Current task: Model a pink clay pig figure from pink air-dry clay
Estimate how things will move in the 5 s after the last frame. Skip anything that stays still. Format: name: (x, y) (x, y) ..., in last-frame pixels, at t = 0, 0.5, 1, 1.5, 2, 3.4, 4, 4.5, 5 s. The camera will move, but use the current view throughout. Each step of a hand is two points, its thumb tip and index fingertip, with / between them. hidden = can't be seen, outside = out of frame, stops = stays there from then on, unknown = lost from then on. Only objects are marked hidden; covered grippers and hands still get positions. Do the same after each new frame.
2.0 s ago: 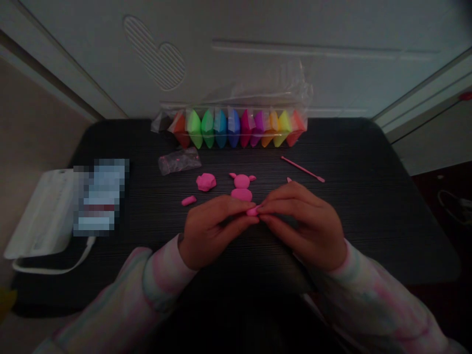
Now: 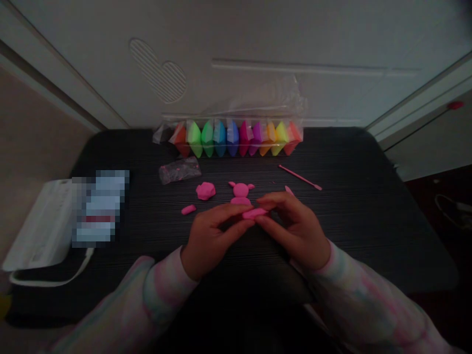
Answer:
pink clay roll: (254, 212) (250, 213) (262, 197) (261, 198) (254, 213) (244, 206) stops
left hand: (252, 224)/(255, 210) (251, 222)/(255, 210) (216, 192)/(227, 184) (210, 186)/(224, 188) (253, 221)/(255, 205) (247, 212)/(249, 205) stops
right hand: (256, 221)/(253, 207) (258, 218)/(255, 212) (264, 205)/(267, 204) (265, 203)/(261, 199) (260, 216)/(255, 210) (330, 166)/(319, 190) (291, 173)/(291, 185) (283, 177)/(280, 178) (312, 163)/(314, 170)

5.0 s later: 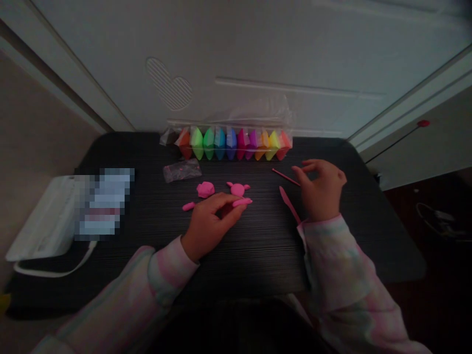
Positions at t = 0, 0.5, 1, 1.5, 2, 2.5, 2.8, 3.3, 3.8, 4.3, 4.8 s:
pink clay roll: (242, 203) (258, 249) (250, 249) (255, 245) hidden hidden hidden hidden hidden hidden hidden
left hand: (244, 207)/(246, 203) (259, 252)/(260, 239) (213, 247)/(216, 232) (194, 238)/(199, 234) (194, 238)/(198, 236) stops
right hand: (300, 167)/(302, 173) (269, 218)/(261, 218) (256, 282)/(247, 243) (257, 276)/(249, 238) (251, 306)/(239, 253) (251, 301)/(237, 254) (249, 296)/(237, 251) (246, 302)/(234, 253) (244, 301)/(232, 253) (242, 303)/(230, 254) (238, 304)/(225, 255)

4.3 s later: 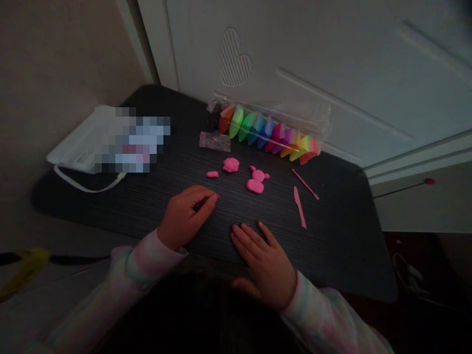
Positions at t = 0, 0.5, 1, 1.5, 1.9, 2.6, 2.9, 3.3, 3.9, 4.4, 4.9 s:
pink clay roll: hidden hidden (229, 226) (234, 224) (234, 224) (234, 224) (234, 224) (234, 224) (234, 224) (234, 224) (242, 218)
lump of pink clay: (232, 165) (232, 165) (232, 165) (232, 165) (232, 165) (232, 165) (231, 165) (230, 166) (222, 175) stops
left hand: (215, 198)/(218, 201) (216, 198)/(218, 201) (216, 198)/(219, 202) (208, 193)/(212, 197) (194, 190)/(202, 194) (197, 193)/(205, 197) (199, 193)/(205, 197) (198, 193)/(206, 198) (205, 194)/(214, 190) (205, 191)/(214, 187) (232, 217)/(236, 212)
right hand: (237, 268)/(236, 226) (234, 268)/(232, 225) (227, 270)/(225, 226) (248, 201)/(245, 175) (206, 203)/(204, 180) (214, 192)/(222, 166) (216, 191)/(224, 166) (218, 192)/(227, 165) (216, 196)/(226, 166) (227, 207)/(241, 163) (299, 218)/(307, 216)

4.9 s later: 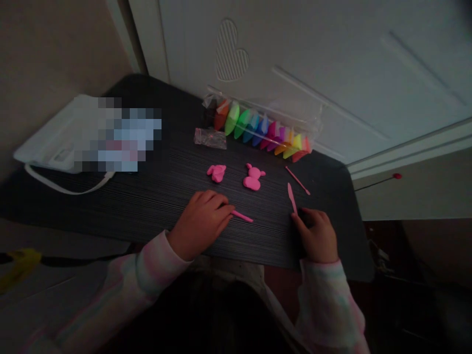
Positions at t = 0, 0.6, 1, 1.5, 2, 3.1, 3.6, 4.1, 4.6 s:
pink clay roll: (242, 216) (248, 216) (248, 216) (249, 215) (249, 216) (244, 219) (244, 220) (241, 205) hidden
short pink clay segment: hidden hidden hidden hidden hidden (247, 205) (247, 205) (267, 198) (273, 193)
pink plastic clay knife: (294, 203) (291, 208) (256, 221) (252, 222) (251, 223) (265, 220) (283, 199) hidden hidden
left hand: (231, 216)/(234, 210) (240, 224)/(238, 222) (240, 224)/(238, 222) (241, 224)/(238, 223) (241, 224)/(238, 222) (241, 224)/(238, 224) (239, 223)/(237, 223) (234, 209)/(231, 204) (293, 121)/(285, 117)
right hand: (293, 214)/(299, 211) (296, 220)/(294, 219) (265, 240)/(258, 227) (263, 239)/(256, 228) (260, 237)/(252, 227) (273, 237)/(268, 225) (278, 215)/(275, 202) (268, 198)/(266, 197) (277, 176)/(275, 171)

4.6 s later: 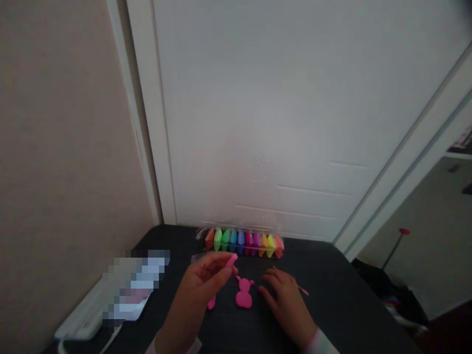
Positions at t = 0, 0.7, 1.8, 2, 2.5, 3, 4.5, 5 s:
pink clay roll: (232, 261) (277, 239) (307, 227) stops
short pink clay segment: (268, 306) (269, 293) stops
lump of pink clay: (211, 302) (212, 295) (214, 282) (215, 283) (211, 285) stops
left hand: (232, 264)/(234, 257) (218, 304)/(221, 281) (215, 294)/(219, 282) (218, 306)/(220, 283) (218, 320)/(217, 286) (218, 322)/(219, 289) (211, 283)/(210, 288) (211, 285)/(209, 290)
right hand: (264, 285)/(261, 278) (279, 243)/(278, 240) (310, 230)/(310, 227) (312, 229)/(311, 226) (310, 230)/(315, 227) (311, 231)/(314, 227) (314, 227)/(318, 227) (314, 227)/(319, 226)

